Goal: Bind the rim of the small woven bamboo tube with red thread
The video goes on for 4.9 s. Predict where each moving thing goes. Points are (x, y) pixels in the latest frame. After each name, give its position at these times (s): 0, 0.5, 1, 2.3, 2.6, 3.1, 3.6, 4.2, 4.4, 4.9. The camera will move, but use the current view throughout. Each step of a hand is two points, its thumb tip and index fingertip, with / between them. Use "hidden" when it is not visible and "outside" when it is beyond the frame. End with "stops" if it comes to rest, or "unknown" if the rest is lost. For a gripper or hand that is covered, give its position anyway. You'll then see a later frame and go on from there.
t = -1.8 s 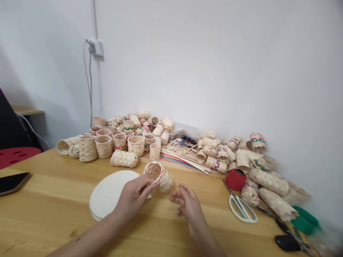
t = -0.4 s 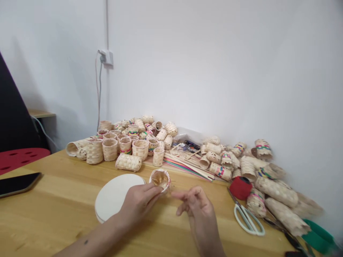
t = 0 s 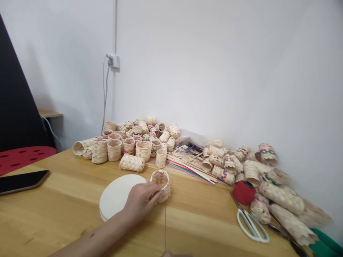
small woven bamboo tube: (161, 186) (166, 192) (165, 191) (164, 187) (167, 193) (169, 206) (170, 207) (170, 203) (172, 204) (176, 205)
red thread strand: (176, 193) (177, 196) (174, 204) (158, 215) (172, 226) hidden hidden (183, 209) (185, 214) hidden
left hand: (160, 190)/(159, 197) (165, 199)/(173, 195) (164, 197)/(170, 194) (162, 190)/(167, 186) (164, 195)/(169, 186) (168, 208)/(169, 211) (170, 209)/(172, 215) (170, 201)/(171, 207) (172, 208)/(172, 215) (171, 218)/(171, 228)

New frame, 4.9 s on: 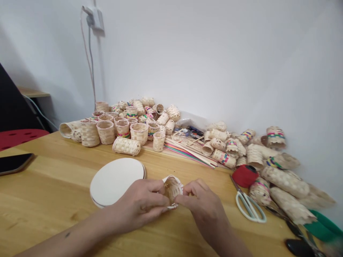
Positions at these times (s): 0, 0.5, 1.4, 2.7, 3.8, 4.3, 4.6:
small woven bamboo tube: (172, 192) (172, 193) (162, 217) (157, 165) (150, 162) (157, 170) (165, 198)
red thread strand: hidden hidden (170, 215) (162, 201) hidden (181, 199) (199, 212)
left hand: (167, 206)/(167, 216) (167, 206)/(170, 216) (165, 208)/(165, 212) (154, 178)/(159, 180) (147, 165)/(155, 160) (153, 172)/(157, 162) (163, 193)/(165, 195)
right hand: (185, 195)/(176, 204) (184, 195)/(174, 203) (168, 198)/(168, 211) (179, 188)/(177, 179) unknown

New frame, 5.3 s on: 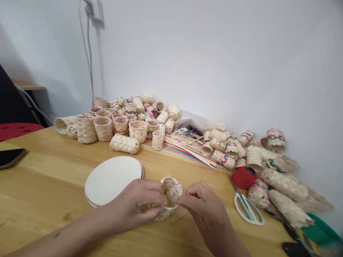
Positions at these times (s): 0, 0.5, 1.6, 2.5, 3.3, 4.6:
small woven bamboo tube: (169, 196) (171, 198) (169, 200) (165, 177) (161, 172) (159, 195)
red thread strand: (177, 218) (175, 220) (169, 225) (172, 195) (166, 198) (162, 203)
left hand: (164, 207)/(165, 216) (163, 211)/(162, 221) (166, 212)/(167, 218) (161, 189)/(165, 194) (158, 183)/(165, 178) (158, 182)/(166, 177)
right hand: (187, 199)/(178, 203) (187, 201)/(176, 209) (176, 201)/(171, 215) (186, 191)/(183, 163) (173, 208)/(170, 214) (170, 190)/(163, 186)

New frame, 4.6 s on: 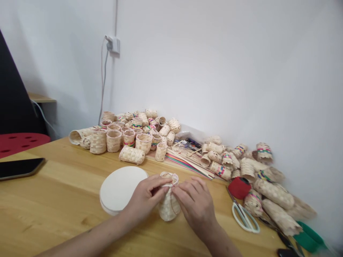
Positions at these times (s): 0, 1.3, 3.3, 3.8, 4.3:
small woven bamboo tube: (169, 198) (166, 181) (164, 177) (162, 175) (173, 196)
red thread strand: (173, 204) (161, 202) hidden hidden (191, 236)
left hand: (168, 187)/(174, 183) (162, 179)/(169, 173) (160, 177)/(167, 173) (158, 175)/(165, 171) (170, 192)/(172, 194)
right hand: (178, 193)/(173, 190) (158, 223)/(154, 213) unknown

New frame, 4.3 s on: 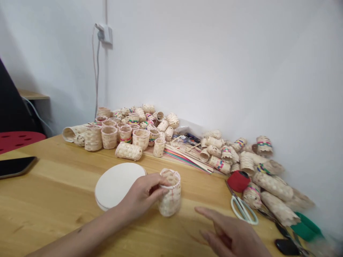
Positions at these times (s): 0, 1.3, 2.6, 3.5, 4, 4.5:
small woven bamboo tube: (170, 193) (174, 200) (172, 208) (170, 194) (164, 172) (165, 172)
red thread strand: (189, 232) (187, 212) (178, 217) hidden hidden (176, 203)
left hand: (167, 188)/(170, 190) (174, 205)/(176, 212) (173, 206)/(176, 212) (168, 191)/(168, 195) (160, 177)/(161, 179) (159, 177)/(166, 175)
right hand: (201, 225)/(193, 207) (188, 195)/(184, 202) (177, 199)/(177, 209) (176, 194)/(168, 195) unknown

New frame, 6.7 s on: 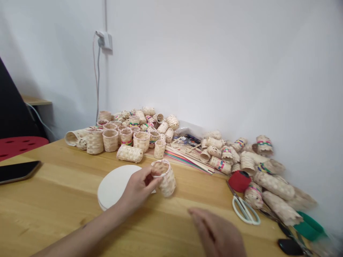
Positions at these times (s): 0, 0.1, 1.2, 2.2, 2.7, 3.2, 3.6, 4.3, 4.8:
small woven bamboo tube: (164, 178) (167, 192) (169, 195) (172, 198) (174, 199) (174, 199) (173, 200) (170, 202) (170, 198)
red thread strand: (182, 204) (192, 198) (186, 198) (186, 207) (186, 210) (185, 211) (184, 210) (184, 207) hidden
left hand: (161, 178)/(160, 179) (166, 187)/(166, 188) (169, 190)/(172, 195) (171, 198)/(174, 202) (173, 202)/(173, 209) (172, 204)/(174, 211) (173, 205)/(175, 211) (173, 200)/(173, 206) (168, 191)/(174, 189)
right hand: (199, 217)/(187, 213) (212, 199)/(205, 198) (195, 185)/(186, 178) (189, 195)/(178, 185) (189, 195)/(182, 200) (187, 195)/(179, 202) (184, 197)/(178, 206) (180, 192)/(172, 198) (174, 195)/(168, 194)

